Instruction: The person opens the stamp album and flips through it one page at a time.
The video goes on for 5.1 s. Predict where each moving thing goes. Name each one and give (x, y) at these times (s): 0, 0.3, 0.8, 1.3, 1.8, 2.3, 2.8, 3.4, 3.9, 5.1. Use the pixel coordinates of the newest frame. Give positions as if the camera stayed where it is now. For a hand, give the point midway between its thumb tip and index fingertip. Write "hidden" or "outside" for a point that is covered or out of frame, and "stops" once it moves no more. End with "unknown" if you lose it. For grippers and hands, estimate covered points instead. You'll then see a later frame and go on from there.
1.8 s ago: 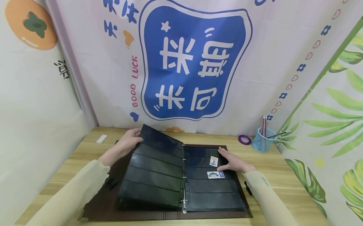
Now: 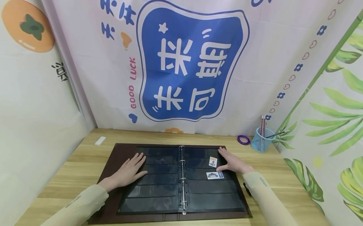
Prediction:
black album page with two white stamps: (211, 178) (211, 178) (211, 178) (211, 178) (211, 178) (211, 177) (212, 172) (207, 163) (201, 161) (185, 163)

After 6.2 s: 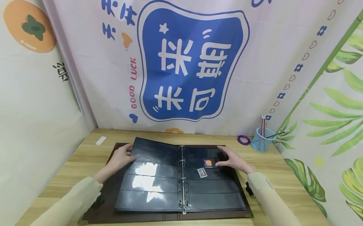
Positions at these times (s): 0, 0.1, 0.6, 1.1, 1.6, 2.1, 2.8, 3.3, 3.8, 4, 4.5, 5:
black album page with orange and grey stamps: (212, 178) (212, 178) (212, 178) (212, 178) (212, 178) (212, 178) (212, 177) (212, 177) (212, 176) (212, 175) (212, 167) (209, 162)
left hand: (130, 150) (130, 152) (133, 159) (140, 162) (141, 163) unknown
right hand: (211, 154) (212, 155) (214, 158) (213, 159) (213, 160) (213, 159) (212, 160) (214, 159) (221, 157) (221, 155) (216, 141) (212, 131)

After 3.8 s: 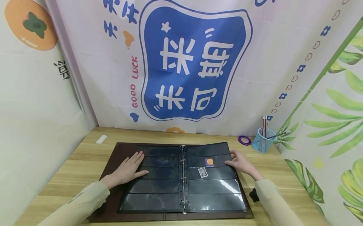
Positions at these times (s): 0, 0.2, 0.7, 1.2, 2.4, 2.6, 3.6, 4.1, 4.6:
black album page with orange and grey stamps: (213, 176) (213, 175) (213, 167) (210, 162) (198, 162) (196, 162) (166, 163) (155, 167) (153, 173)
right hand: (222, 157) (222, 155) (217, 141) (213, 131) (198, 140) (196, 140) (199, 162) unknown

